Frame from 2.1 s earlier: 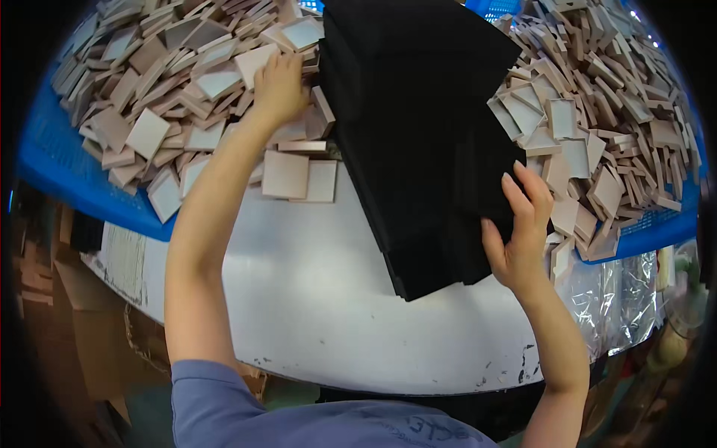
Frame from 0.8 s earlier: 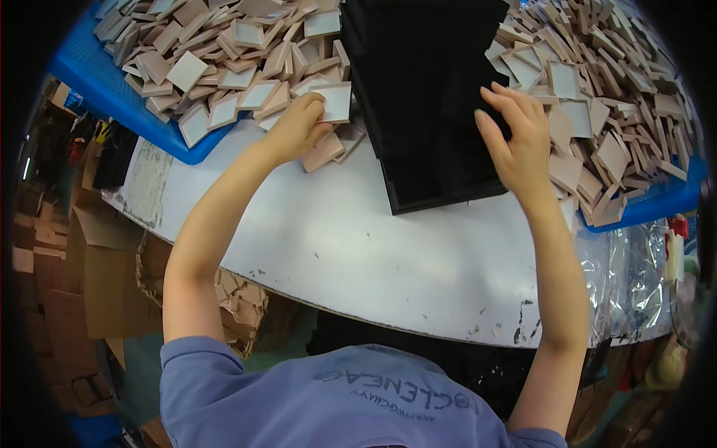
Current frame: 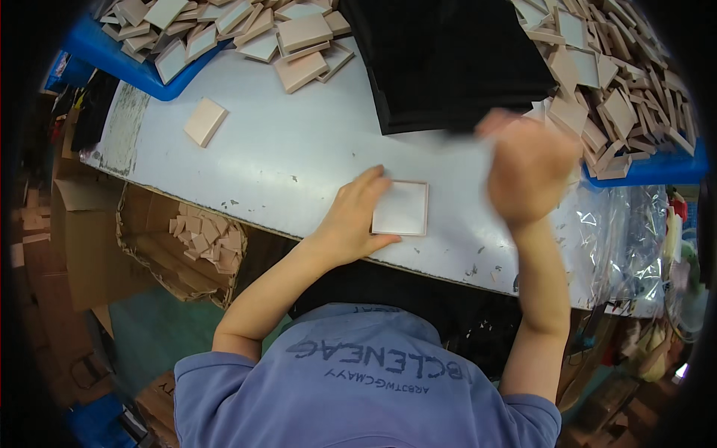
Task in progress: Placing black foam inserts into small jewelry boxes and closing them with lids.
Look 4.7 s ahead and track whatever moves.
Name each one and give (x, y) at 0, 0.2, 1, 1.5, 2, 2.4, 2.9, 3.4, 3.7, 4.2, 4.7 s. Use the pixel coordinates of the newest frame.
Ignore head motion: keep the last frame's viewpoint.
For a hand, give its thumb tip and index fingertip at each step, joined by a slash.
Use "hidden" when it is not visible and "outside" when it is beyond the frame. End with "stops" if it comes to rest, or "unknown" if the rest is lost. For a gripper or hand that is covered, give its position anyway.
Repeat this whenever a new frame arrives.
black foam insert: (465, 134) (406, 204) (413, 207) (412, 204) hidden hidden hidden hidden hidden hidden hidden
pink box lid: hidden hidden (488, 187) (478, 180) (409, 205) stops
pink box base: (300, 71) (300, 71) (300, 71) (300, 71) (300, 71) (300, 71) (312, 69) (420, 213) (420, 208) (410, 210) (408, 207)
black foam insert: hidden hidden hidden hidden hidden hidden hidden (457, 170) (418, 208) (408, 212) (404, 208)
black foam insert: hidden hidden hidden hidden hidden hidden hidden (537, 61) (499, 191) (568, 176) (566, 177)
left hand: (394, 238)/(391, 192) (399, 239)/(382, 162) (393, 237)/(429, 187) (395, 236)/(411, 188) (397, 240)/(398, 177) (355, 153)/(341, 109) (324, 90)/(314, 48) (403, 249)/(414, 163) (409, 245)/(401, 153) (394, 249)/(409, 190) (389, 240)/(414, 194)
right hand: (488, 142)/(483, 129) (415, 241)/(411, 229) (525, 185)/(514, 185) (465, 212)/(500, 168) (422, 241)/(398, 201) (440, 212)/(436, 166) (502, 26)/(499, 17) (473, 208)/(475, 195) (418, 244)/(416, 234) (560, 177)/(576, 165) (557, 197)/(578, 191)

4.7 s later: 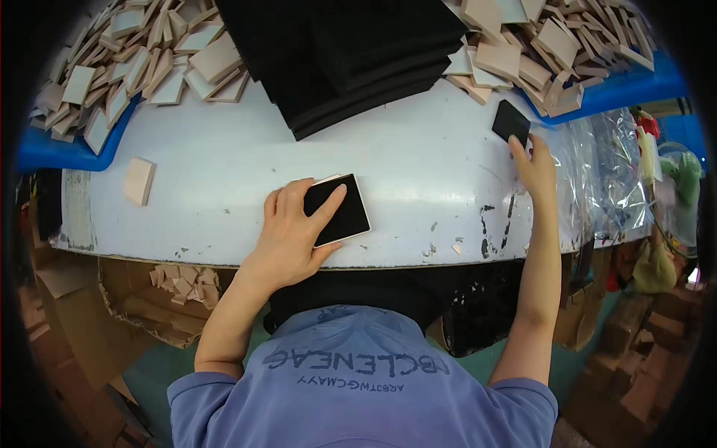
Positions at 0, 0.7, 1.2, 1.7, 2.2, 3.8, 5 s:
black foam insert: (338, 209) (339, 213) (341, 212) (335, 208) (332, 224) hidden hidden
black foam insert: (511, 123) outside hidden hidden hidden hidden hidden
pink box lid: hidden hidden (491, 21) (482, 41) (351, 186) hidden hidden
pink box base: (139, 180) (139, 180) (139, 180) (139, 180) (139, 180) (333, 217) (346, 213)
black foam insert: hidden hidden hidden hidden hidden (415, 114) (355, 208)
left hand: (335, 245)/(342, 193) (342, 252)/(338, 204) (337, 246)/(351, 221) (335, 244)/(346, 215) (337, 248)/(299, 185) (344, 248)/(330, 177) (340, 248)/(375, 204)
right hand: (507, 146)/(529, 134) outside (490, 40)/(498, 19) (489, 51)/(499, 45) (366, 161)/(358, 158) (430, 131)/(418, 117) (468, 179)/(477, 170)

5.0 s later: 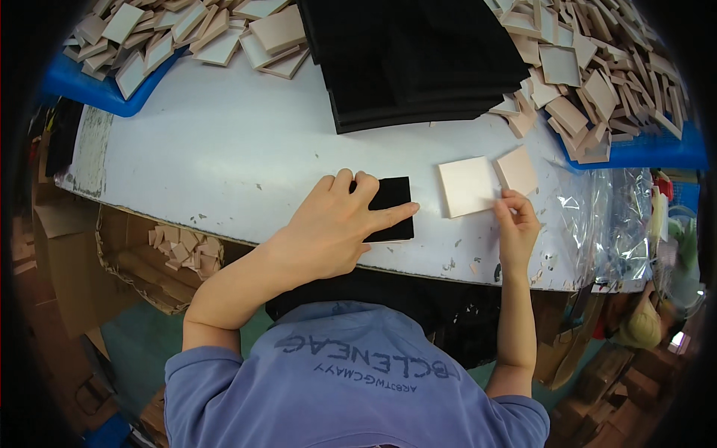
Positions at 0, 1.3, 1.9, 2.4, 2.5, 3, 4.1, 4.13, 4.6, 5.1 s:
pink box base: (384, 211) (368, 209) (287, 208) hidden hidden hidden hidden hidden hidden hidden
pink box lid: (467, 186) (370, 206) (279, 204) hidden hidden hidden hidden hidden hidden hidden
pink box base: hidden hidden hidden hidden hidden (240, 65) (377, 209) stops
pink box lid: (516, 171) (516, 171) (516, 171) (516, 171) (516, 171) (516, 171) (516, 171) (509, 175) (404, 194) (372, 207)
left hand: (366, 243)/(410, 208) (366, 246)/(367, 176) (295, 245)/(247, 194) (206, 128)/(184, 108) (226, 69)/(210, 45) (240, 55)/(225, 60) (368, 241)/(377, 188) (370, 241)/(380, 188) (365, 239)/(368, 184) (365, 239)/(368, 181)
right hand: (495, 202)/(503, 195) (383, 252)/(361, 208) (457, 98)/(460, 50) (476, 40)/(466, 13) (471, 40)/(462, 15) (466, 45)/(457, 18) (516, 180)/(505, 147) (528, 178)/(518, 142) (417, 220)/(411, 158) (376, 244)/(370, 192)

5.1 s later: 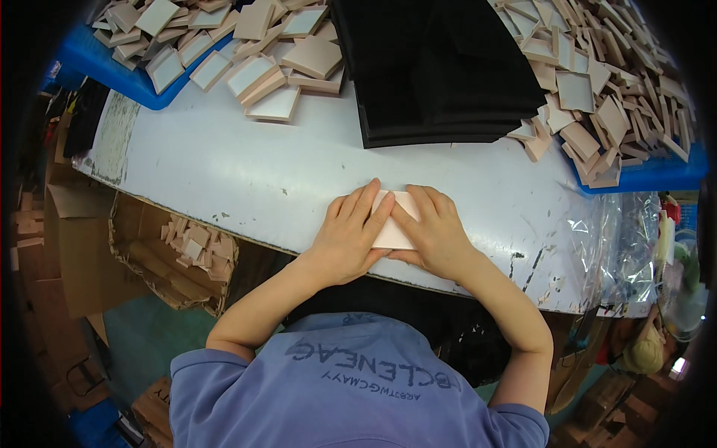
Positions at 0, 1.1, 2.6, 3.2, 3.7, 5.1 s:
pink box base: (274, 103) (274, 103) (407, 228) (402, 238) (404, 231) hidden
black foam insert: hidden hidden (408, 228) (403, 249) hidden hidden
pink box lid: hidden hidden (530, 131) (407, 212) (404, 227) (411, 203)
pink box base: hidden hidden (275, 104) (275, 104) (275, 104) (416, 238)
left hand: (383, 251)/(390, 196) (323, 153)/(308, 107) (400, 263)/(408, 223) (395, 266)/(373, 192) (393, 268)/(402, 202) (405, 277)/(398, 224)
right hand: (393, 257)/(391, 206) (463, 144)/(464, 106) (523, 144)/(527, 142) (436, 211)/(442, 180) (404, 242)/(407, 207) (503, 189)/(511, 181)

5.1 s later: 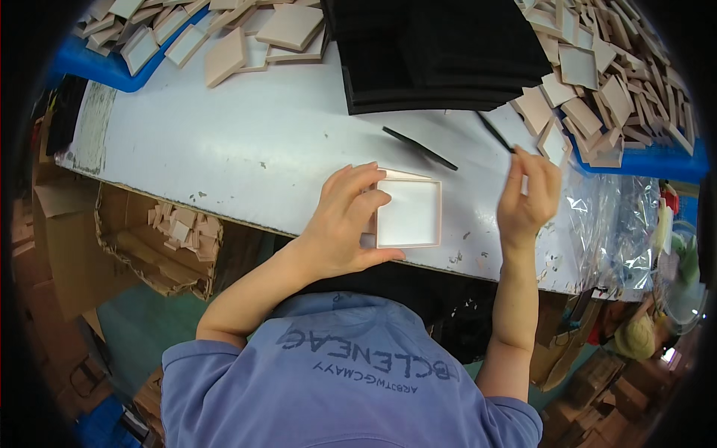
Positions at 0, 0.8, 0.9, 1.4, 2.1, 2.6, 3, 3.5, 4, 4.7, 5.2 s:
pink box base: (408, 213) (409, 209) (409, 209) (408, 207) (400, 204) (398, 198) hidden hidden hidden hidden hidden
black foam insert: (495, 132) (410, 209) (410, 210) (403, 207) (401, 204) hidden hidden hidden hidden hidden hidden
pink box lid: (552, 143) (555, 143) (554, 147) (505, 167) (494, 166) (404, 194) (400, 194) (400, 194) hidden hidden hidden
pink box base: (225, 57) (225, 57) (225, 57) (225, 57) (225, 57) (225, 57) (225, 57) (226, 55) (401, 192) (411, 198) (411, 199)
black foam insert: (420, 148) (413, 142) (413, 142) (413, 142) (413, 142) (413, 142) (413, 142) (426, 140) (426, 190) (412, 198) (391, 200)
pink box lid: (532, 110) (532, 110) (532, 110) (532, 110) (532, 110) (532, 110) (532, 110) (532, 110) (532, 110) (530, 110) (431, 181)
left hand: (396, 254)/(387, 197) (387, 245)/(393, 178) (389, 248)/(394, 186) (389, 243)/(407, 193) (386, 241)/(402, 178) (389, 233)/(407, 169) (294, 102)/(272, 43) (249, 69)/(232, 23) (396, 238)/(384, 137) (401, 239)/(423, 201) (390, 235)/(409, 171)
right hand: (503, 162)/(512, 153) (546, 156)/(555, 147) (546, 162)/(553, 157) (514, 176)/(527, 159) (470, 203)/(500, 152) (399, 255)/(383, 214) (456, 197)/(450, 156) (456, 167)/(442, 153) (432, 231)/(430, 215) (517, 121)/(541, 112) (424, 226)/(442, 166)

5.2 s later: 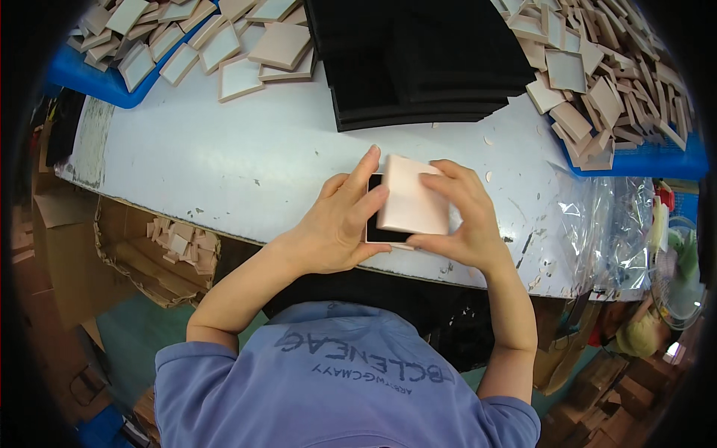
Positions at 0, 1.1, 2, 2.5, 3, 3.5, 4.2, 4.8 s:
pink box base: (394, 215) (353, 210) hidden hidden hidden hidden hidden hidden
pink box lid: (416, 196) (351, 207) hidden hidden hidden hidden hidden hidden
pink box base: (241, 78) (241, 78) (268, 137) (369, 199) (376, 199) (361, 197) (359, 203) (361, 207)
black foam insert: hidden hidden (562, 104) (371, 200) (374, 205) (364, 201) (364, 202) hidden
pink box lid: hidden hidden hidden hidden hidden (501, 175) (485, 171) (369, 203)
left hand: (381, 248)/(394, 187) (350, 241)/(340, 195) (278, 172)/(270, 160) (364, 236)/(384, 190) (365, 238)/(372, 191) (347, 235)/(352, 189) (344, 238)/(363, 204) (356, 238)/(361, 182)
right hand: (413, 239)/(427, 180) (469, 50)/(472, 25) (548, 147)/(552, 140) (401, 223)/(392, 214) (526, 59)/(526, 47) (523, 201)/(520, 198) (455, 204)/(487, 148) (379, 244)/(362, 194)

